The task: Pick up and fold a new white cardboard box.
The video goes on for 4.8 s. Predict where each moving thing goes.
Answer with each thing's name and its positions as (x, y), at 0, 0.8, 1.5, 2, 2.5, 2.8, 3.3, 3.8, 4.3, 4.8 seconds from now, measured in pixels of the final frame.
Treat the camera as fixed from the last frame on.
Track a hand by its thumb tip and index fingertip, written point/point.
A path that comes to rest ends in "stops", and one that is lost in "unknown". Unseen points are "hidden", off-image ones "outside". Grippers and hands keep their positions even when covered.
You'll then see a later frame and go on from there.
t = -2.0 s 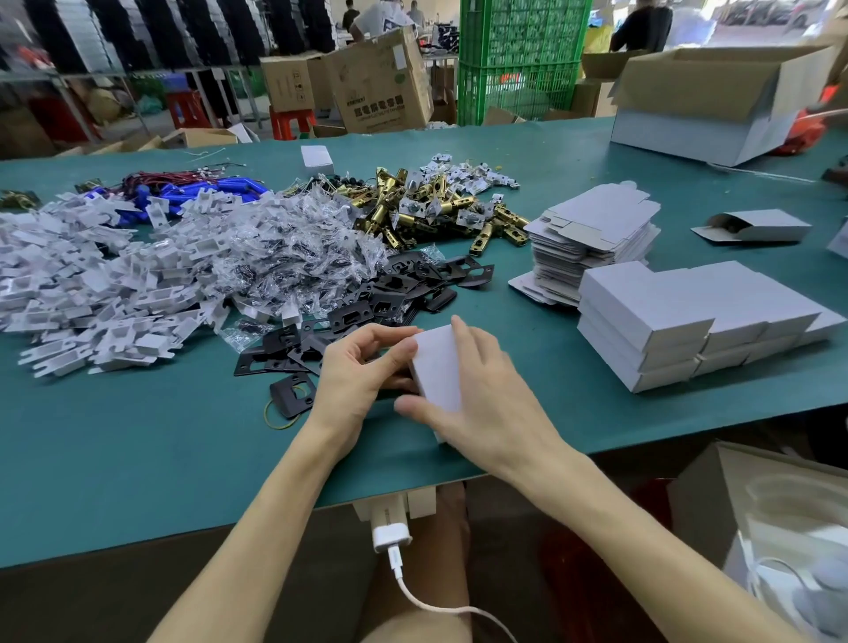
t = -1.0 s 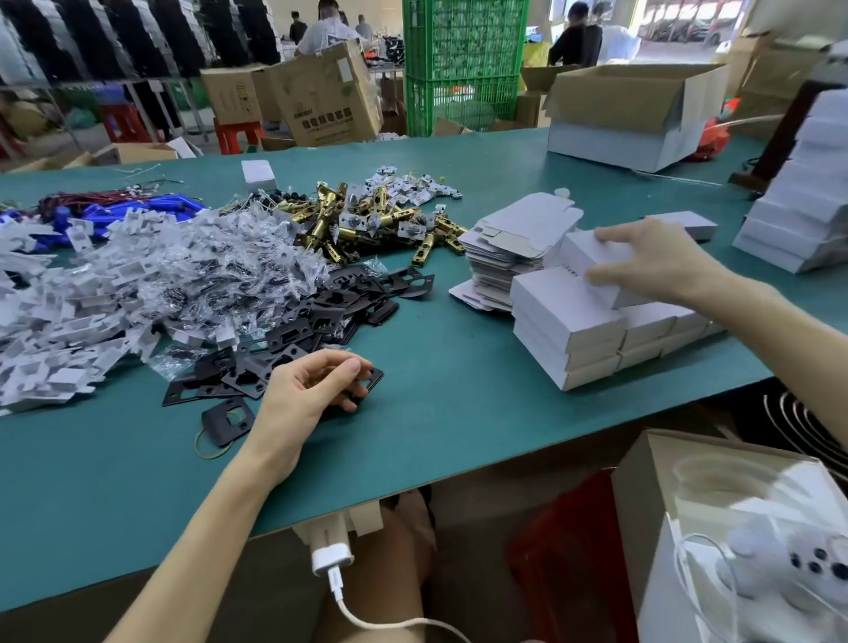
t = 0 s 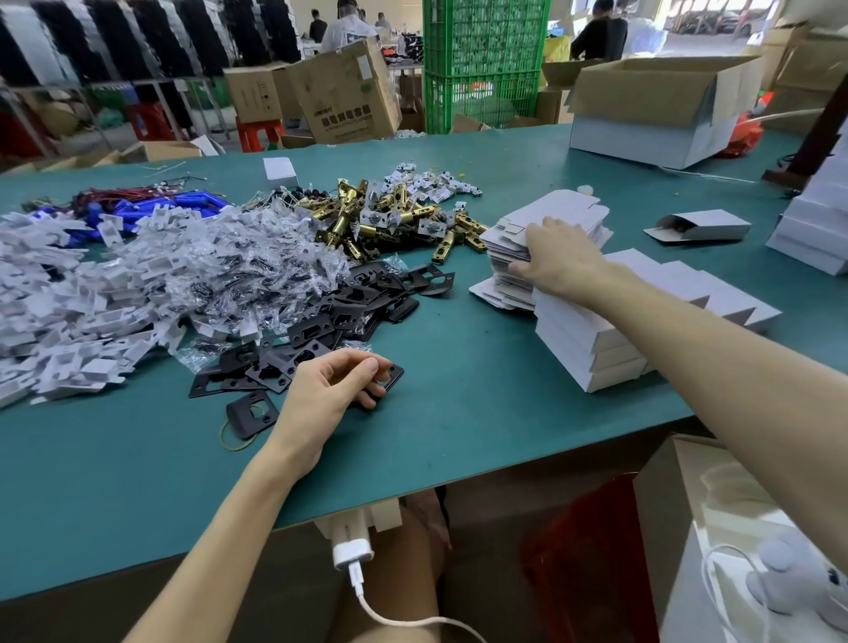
white folding cardboard box: (556, 215) (307, 333) (294, 343) (295, 338) (296, 338) (298, 331) (294, 338) (314, 340) (330, 338) (353, 362)
left hand: (372, 363)/(386, 366) (256, 315)/(338, 311) (319, 332)/(338, 312) (308, 320)/(341, 313) (317, 320)/(344, 307) (297, 310)/(353, 304) (288, 320)/(336, 311) (293, 310)/(350, 319) (322, 326)/(348, 333) (331, 334)/(357, 344)
right hand: (515, 257)/(536, 247) (363, 367)/(324, 360) (350, 379)/(351, 350) (347, 382)/(352, 358) (349, 383)/(354, 356) (353, 381)/(350, 356) (325, 396)/(348, 356) (358, 352)/(351, 375) (374, 348)/(346, 381) (375, 343)/(377, 388)

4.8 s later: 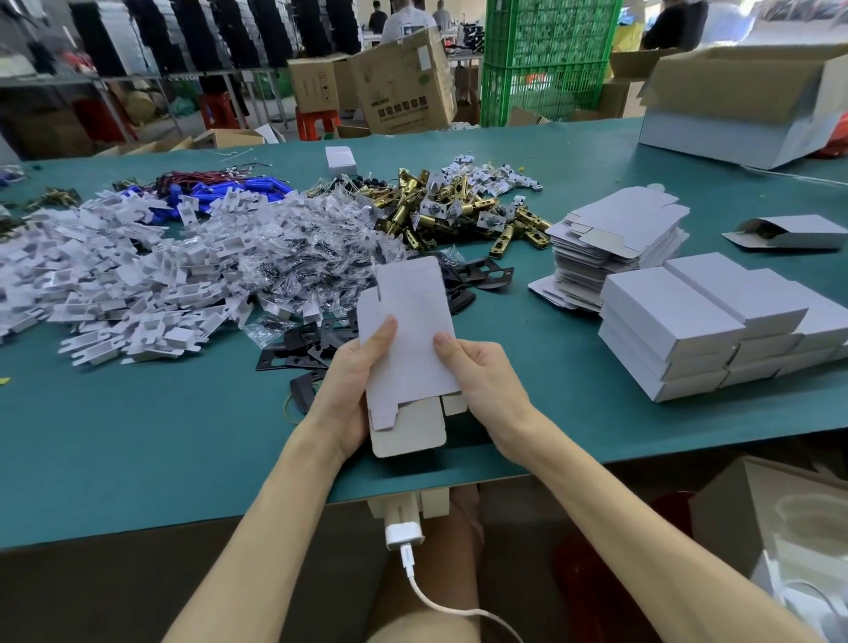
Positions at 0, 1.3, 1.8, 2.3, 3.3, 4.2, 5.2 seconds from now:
white folding cardboard box: (411, 349) (441, 348) (440, 367) (437, 382) (449, 405) (459, 409) (448, 337)
left hand: (394, 319)/(417, 331) (426, 332)/(406, 297) (427, 336)/(419, 311) (419, 336)/(422, 338) (404, 332)/(424, 356) (431, 334)/(451, 345) (393, 315)/(400, 309)
right hand: (437, 332)/(433, 377) (443, 333)/(449, 295) (462, 330)/(470, 303) (460, 336)/(452, 342) (455, 336)/(448, 364) (463, 331)/(448, 350) (476, 333)/(507, 319)

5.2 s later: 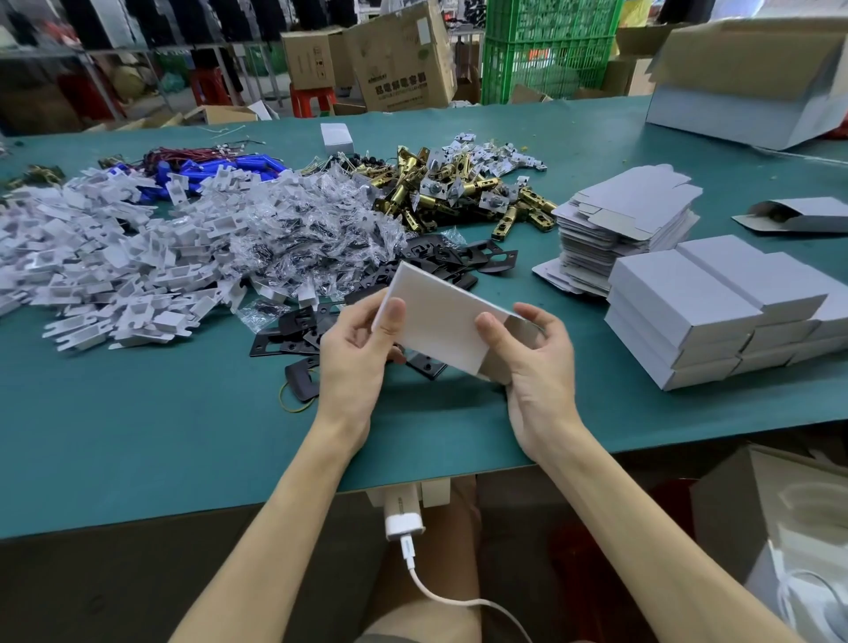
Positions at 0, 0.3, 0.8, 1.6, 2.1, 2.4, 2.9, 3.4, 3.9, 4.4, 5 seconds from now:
white folding cardboard box: (450, 322) (440, 306) (475, 324) (484, 303) (489, 302) (491, 301) (480, 299) (475, 299) (473, 294) (489, 295) (493, 316)
left hand: (393, 299)/(401, 293) (408, 315)/(393, 286) (440, 355)/(444, 307) (425, 320)/(438, 336) (425, 316)/(441, 308) (422, 314)/(439, 297) (398, 307)/(422, 292) (385, 302)/(418, 303) (393, 307)/(425, 322) (414, 318)/(423, 361) (420, 328)/(439, 322)
right hand: (482, 318)/(512, 304) (507, 297)/(506, 305) (513, 297)/(521, 299) (504, 312)/(490, 304) (507, 312)/(491, 303) (508, 313)/(492, 303) (490, 314)/(480, 301) (481, 320)/(474, 304) (471, 317)/(464, 305) (489, 306)/(478, 300) (465, 332)/(461, 302)

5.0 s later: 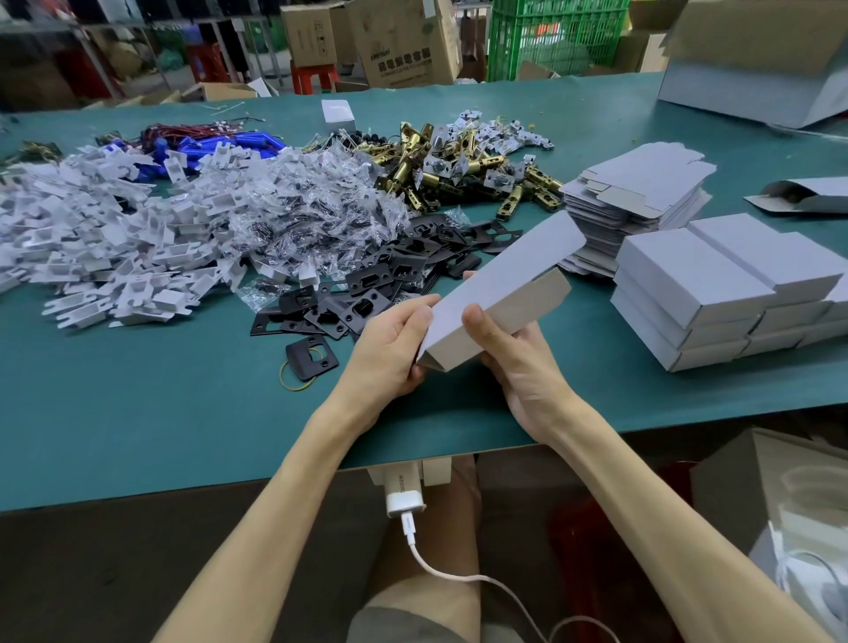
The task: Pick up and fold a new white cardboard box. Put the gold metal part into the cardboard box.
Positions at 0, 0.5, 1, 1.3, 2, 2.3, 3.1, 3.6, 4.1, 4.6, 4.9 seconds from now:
white folding cardboard box: (497, 294) (504, 298) (490, 304) (487, 302) (461, 276) (435, 291) (425, 248) (427, 252) (433, 255) (435, 258) (463, 261)
gold metal latch: (546, 198) (546, 198) (546, 198) (546, 198) (546, 198) (546, 198) (546, 198) (546, 198) (539, 187) (528, 185) (520, 181)
left hand: (422, 307)/(442, 301) (425, 314)/(450, 296) (417, 309)/(447, 306) (433, 307)/(460, 306) (412, 287)/(433, 290) (412, 290)/(428, 287) (407, 247)/(416, 252) (408, 245)/(416, 265) (413, 245)/(420, 266) (421, 249)/(422, 269) (446, 264)/(431, 259)
right hand: (467, 308)/(464, 280) (461, 314)/(460, 285) (428, 327)/(445, 315) (430, 326)/(454, 298) (454, 308)/(463, 288) (444, 315)/(453, 294) (489, 234)/(480, 223) (475, 208)/(495, 222) (515, 212)/(521, 214) (505, 209)/(519, 204) (533, 185)/(529, 185)

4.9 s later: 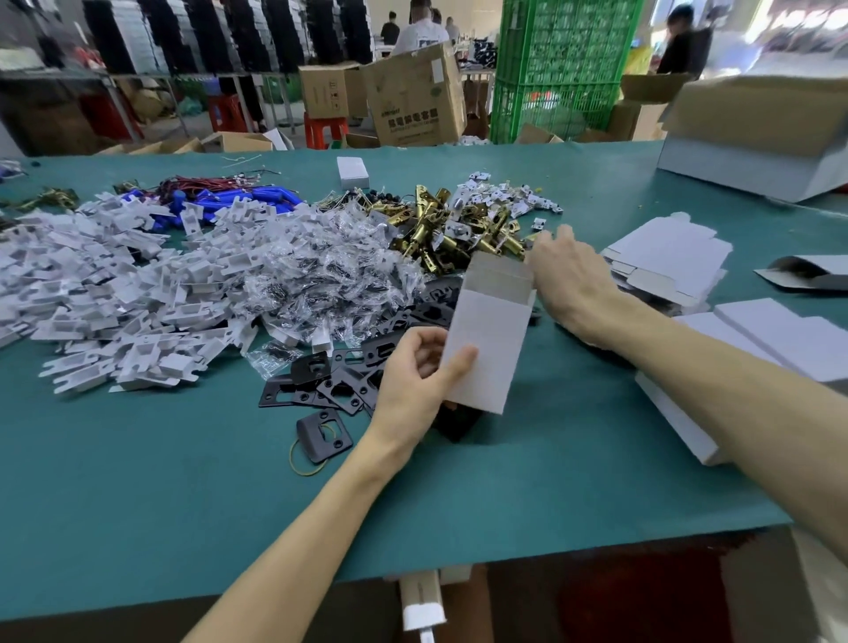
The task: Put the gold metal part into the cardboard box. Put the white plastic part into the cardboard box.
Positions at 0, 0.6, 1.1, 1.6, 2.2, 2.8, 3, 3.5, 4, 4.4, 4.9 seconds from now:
white folding cardboard box: (488, 341) (487, 347) (509, 375) (513, 401) (511, 386) (512, 374) (515, 378) (513, 378) (509, 367) (507, 382) (506, 383)
gold metal latch: (538, 253) (519, 254) (514, 313) hidden hidden hidden hidden hidden hidden hidden hidden
small white plastic part: (321, 339) (321, 339) (321, 339) (321, 339) (321, 339) hidden hidden hidden (308, 325) (511, 300) (522, 323)
left hand: (472, 346)/(453, 335) (474, 360)/(463, 350) (499, 392)/(497, 353) (504, 395)/(507, 374) (496, 397)/(490, 357) (494, 391)/(494, 371) (497, 384)/(493, 367) (496, 382)/(494, 366) (484, 397)/(486, 381) (497, 382)/(499, 365) (496, 385)/(497, 366)
right hand: (553, 261)/(549, 259) (563, 194)/(556, 210) (504, 285)/(512, 290) (489, 326)/(519, 354) (380, 341)/(395, 324) (263, 369)/(270, 333) (265, 364)/(272, 341) (267, 343)/(257, 337) (318, 317)/(309, 312) (519, 282)/(518, 270) (527, 320)/(513, 318)

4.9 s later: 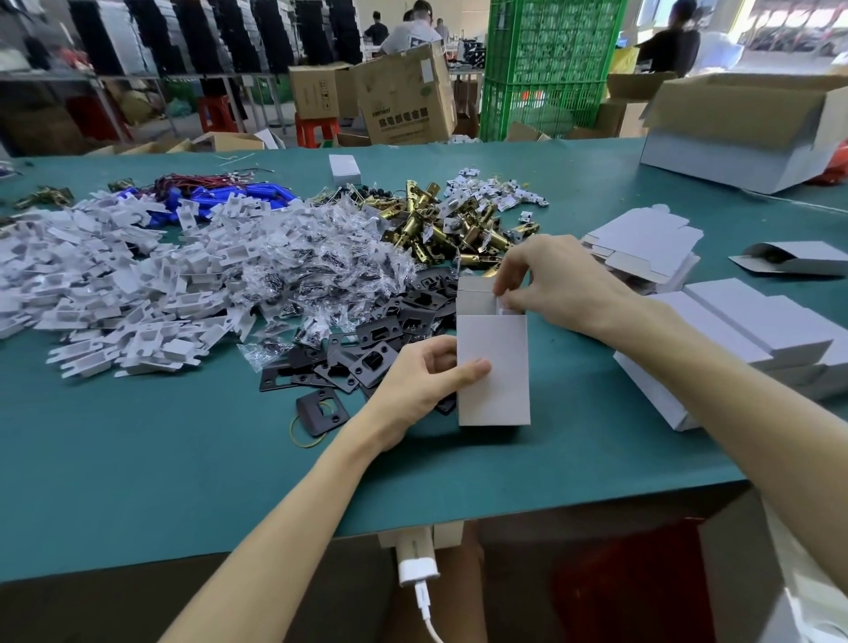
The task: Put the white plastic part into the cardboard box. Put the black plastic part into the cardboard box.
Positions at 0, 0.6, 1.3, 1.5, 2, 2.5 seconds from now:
black plastic part: (306, 357) (306, 357) (309, 360) (309, 361) (317, 333) (465, 266)
left hand: (483, 360)/(484, 344) (450, 393)/(460, 369) (481, 361)/(475, 348) (485, 359)/(479, 346) (481, 366)/(473, 371) (487, 357)/(480, 345)
right hand: (511, 299)/(499, 298) (320, 342)/(328, 340) (308, 345)/(300, 334) (322, 323)/(310, 319) (352, 320)/(338, 322) (491, 255)/(474, 250)

